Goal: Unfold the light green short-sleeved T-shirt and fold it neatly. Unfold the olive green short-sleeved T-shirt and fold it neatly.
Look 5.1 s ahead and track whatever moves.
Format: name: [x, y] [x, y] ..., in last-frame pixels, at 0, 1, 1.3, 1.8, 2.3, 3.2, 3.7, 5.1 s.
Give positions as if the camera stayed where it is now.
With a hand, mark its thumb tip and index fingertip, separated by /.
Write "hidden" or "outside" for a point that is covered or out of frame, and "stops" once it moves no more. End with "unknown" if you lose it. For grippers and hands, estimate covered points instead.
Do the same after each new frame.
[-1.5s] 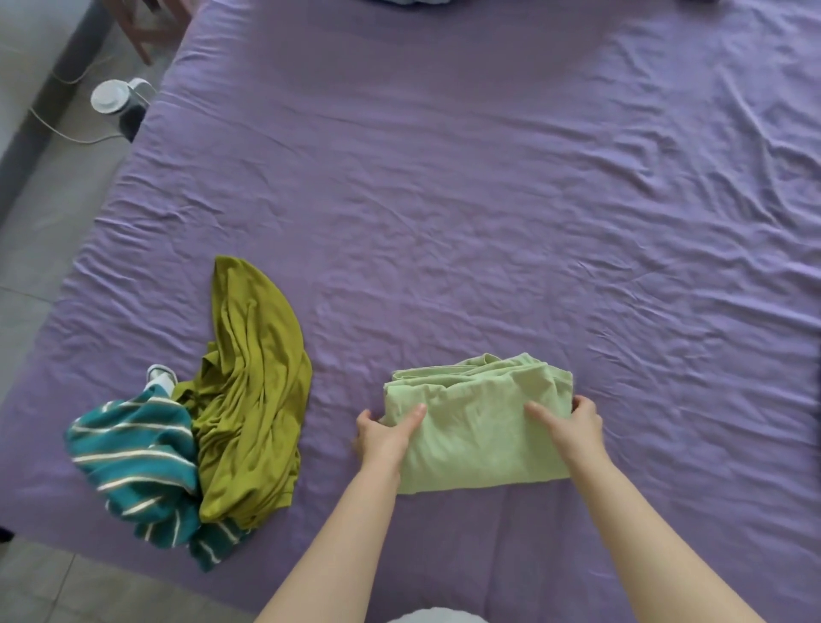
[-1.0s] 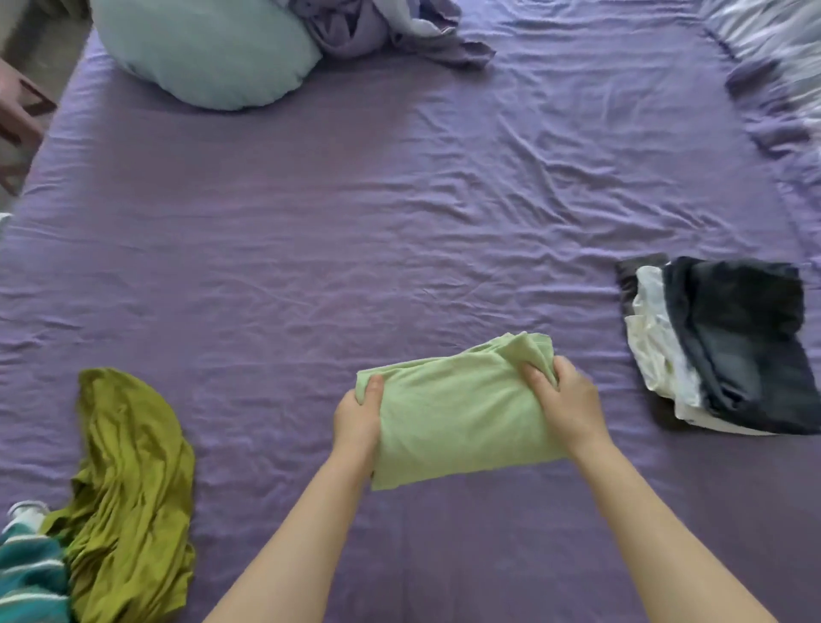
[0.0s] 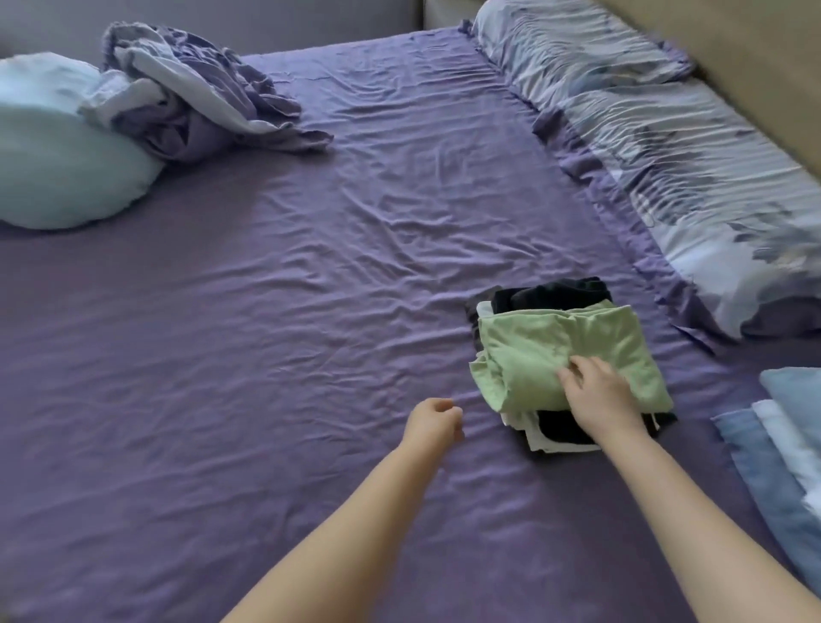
light green T-shirt: [564, 358] hidden hidden hidden [465, 409] stops
left hand: [456, 415]/[463, 411] outside outside outside unknown
right hand: [561, 369]/[570, 359] outside outside outside unknown

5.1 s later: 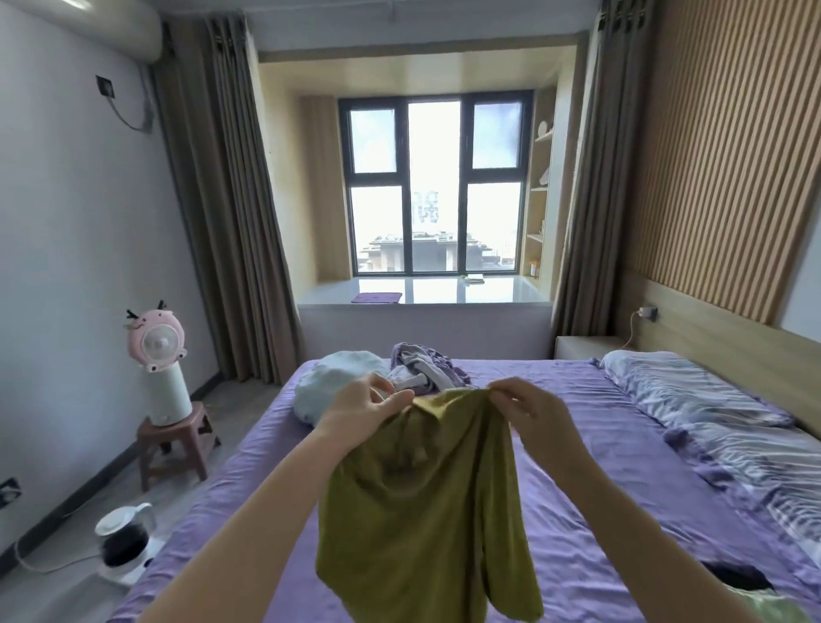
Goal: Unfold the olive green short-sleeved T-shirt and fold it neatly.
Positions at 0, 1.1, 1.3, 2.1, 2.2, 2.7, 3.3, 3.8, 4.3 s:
olive green T-shirt: [426, 507] [436, 536] [429, 534] [471, 537] [467, 539] [440, 534] [449, 548] [478, 516] [495, 576]
left hand: [414, 391]/[396, 392] [412, 385]/[418, 380] [418, 465]/[410, 409] [378, 421]/[386, 410] [370, 423]/[372, 419] [346, 395]/[339, 400] [465, 429]/[459, 418] [477, 397]/[484, 390] [418, 442]/[420, 436]
right hand: [489, 396]/[479, 394] [423, 405]/[424, 401] [433, 385]/[428, 385] [512, 387]/[514, 391] [516, 405]/[522, 414] [518, 408]/[517, 423] [447, 405]/[444, 404] [498, 425]/[474, 407] [494, 450]/[495, 441]

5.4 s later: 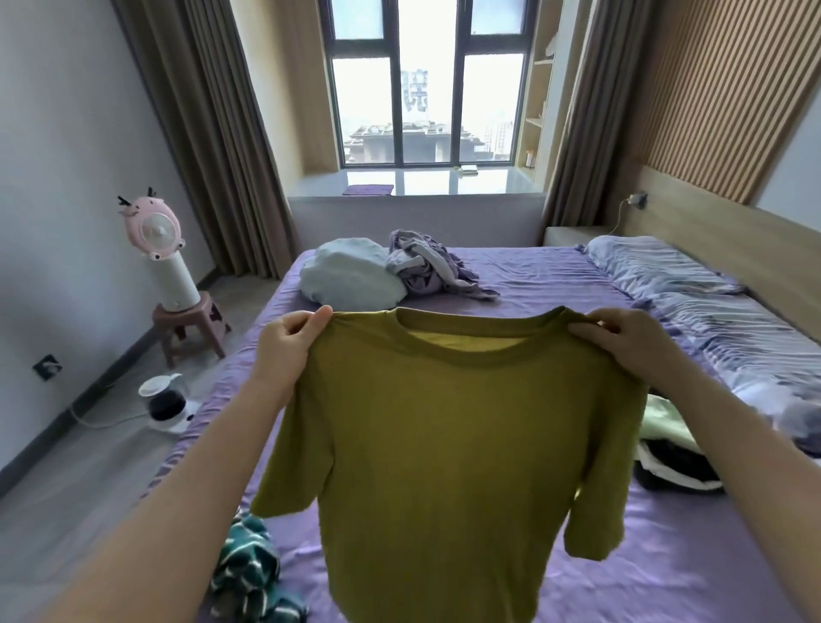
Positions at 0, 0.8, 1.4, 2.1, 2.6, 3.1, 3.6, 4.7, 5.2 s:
olive green T-shirt: [446, 462] [442, 498] [429, 478] [431, 444] [442, 444] [442, 450] [428, 466] [408, 442] [401, 451]
left hand: [332, 306]/[336, 322] [385, 436]/[382, 437] [370, 409]/[371, 416] [438, 427]/[451, 411] [502, 435]/[491, 408] [505, 435]/[493, 405] [417, 451]/[419, 438] [329, 440]/[328, 439] [313, 465]/[301, 461]
right hand: [568, 327]/[570, 332] [469, 420]/[469, 415] [477, 420]/[473, 418] [501, 434]/[509, 428] [550, 424]/[551, 424] [514, 441]/[511, 427] [435, 472]/[427, 451] [354, 444]/[358, 430] [352, 424]/[347, 417]

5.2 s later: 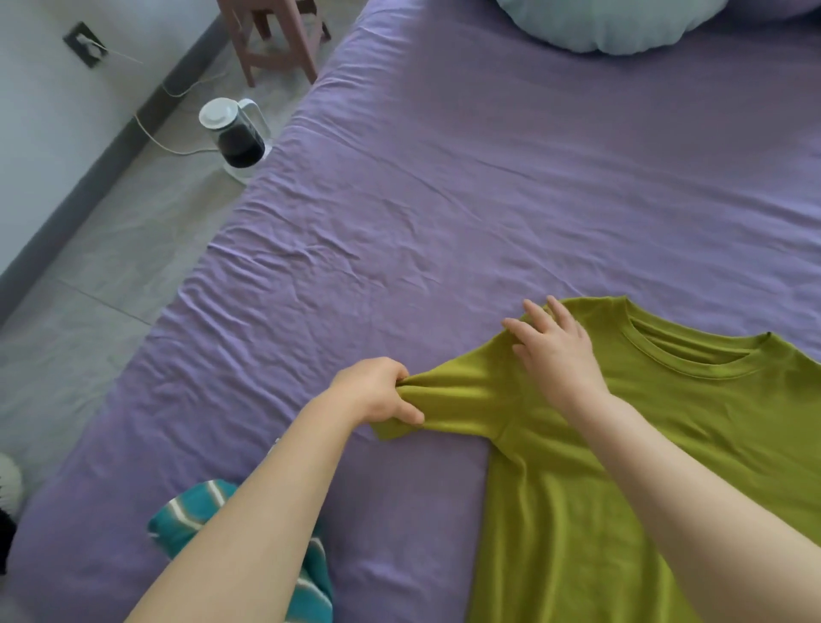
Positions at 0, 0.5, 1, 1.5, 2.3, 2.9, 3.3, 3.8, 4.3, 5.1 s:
olive green T-shirt: [641, 501] [633, 470] [629, 468] [627, 472] [614, 480] [676, 544] [675, 597] outside outside [662, 622]
left hand: [422, 416]/[401, 399] [391, 384]/[383, 330] [441, 379]/[454, 367] [407, 352]/[384, 341] [374, 335]/[361, 340] [406, 429]/[374, 432] outside outside outside outside
right hand: [517, 344]/[506, 318] [512, 340]/[518, 323] [473, 392]/[491, 346] [449, 386]/[476, 324] [467, 408]/[489, 370] [514, 531]/[537, 485] outside outside outside outside

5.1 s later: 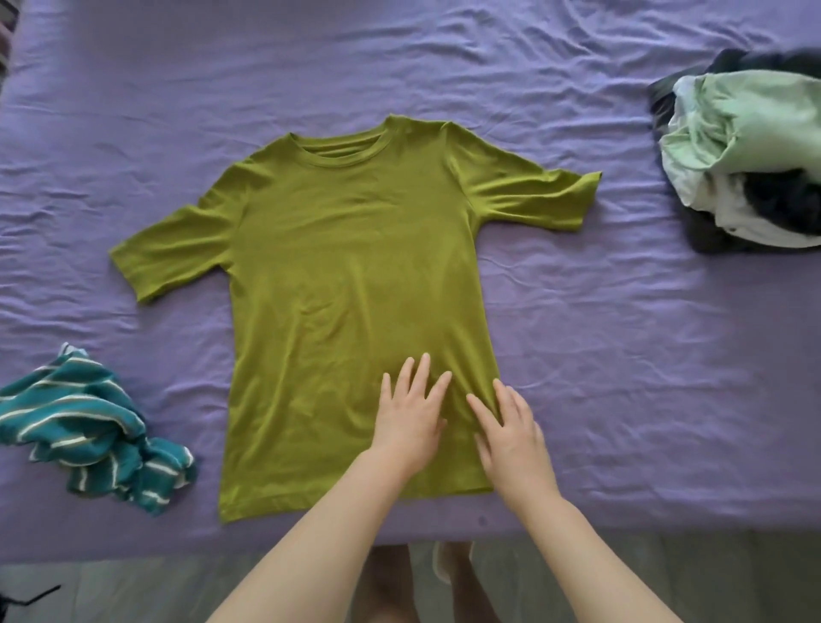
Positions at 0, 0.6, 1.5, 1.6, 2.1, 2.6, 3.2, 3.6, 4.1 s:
olive green T-shirt: [357, 315] [353, 296] [351, 229] [353, 219] [354, 224] [354, 253] [354, 243] [331, 246] [331, 232]
left hand: [443, 416]/[445, 365] [436, 285]/[429, 227] [477, 221]/[471, 142] [477, 221]/[472, 140] [437, 148]/[436, 161] [363, 183]/[353, 175] [169, 237]/[156, 214] [159, 257]/[91, 250] [158, 191]/[149, 198]
right hand: [482, 440]/[476, 400] [444, 280]/[461, 247] [549, 201]/[591, 172] [542, 188]/[567, 152] [472, 174]/[472, 143] [415, 220]/[419, 190] [276, 262]/[272, 235] [222, 257]/[221, 220] [223, 210]/[234, 190]

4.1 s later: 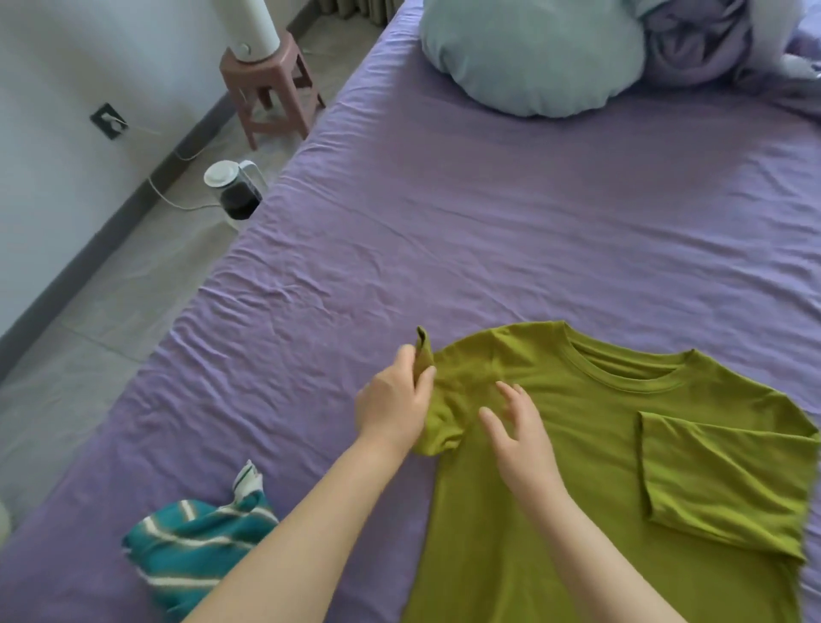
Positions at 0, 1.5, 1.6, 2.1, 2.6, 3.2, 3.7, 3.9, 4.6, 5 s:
olive green T-shirt: [609, 501] [595, 615] outside outside [594, 506] [590, 469] [569, 463] [565, 464] [558, 464] [564, 460]
left hand: [429, 364]/[411, 360] outside outside outside [500, 452]/[499, 441] [489, 333]/[473, 325] [643, 465]/[648, 445] [645, 460]/[652, 421] [741, 451]/[710, 387] [704, 436]/[686, 383]
right hand: [483, 407]/[496, 379] outside outside outside [671, 510]/[671, 504] [646, 400]/[652, 379] [659, 563]/[659, 479] [725, 510]/[714, 484] [770, 446]/[820, 436] [765, 492]/[811, 462]

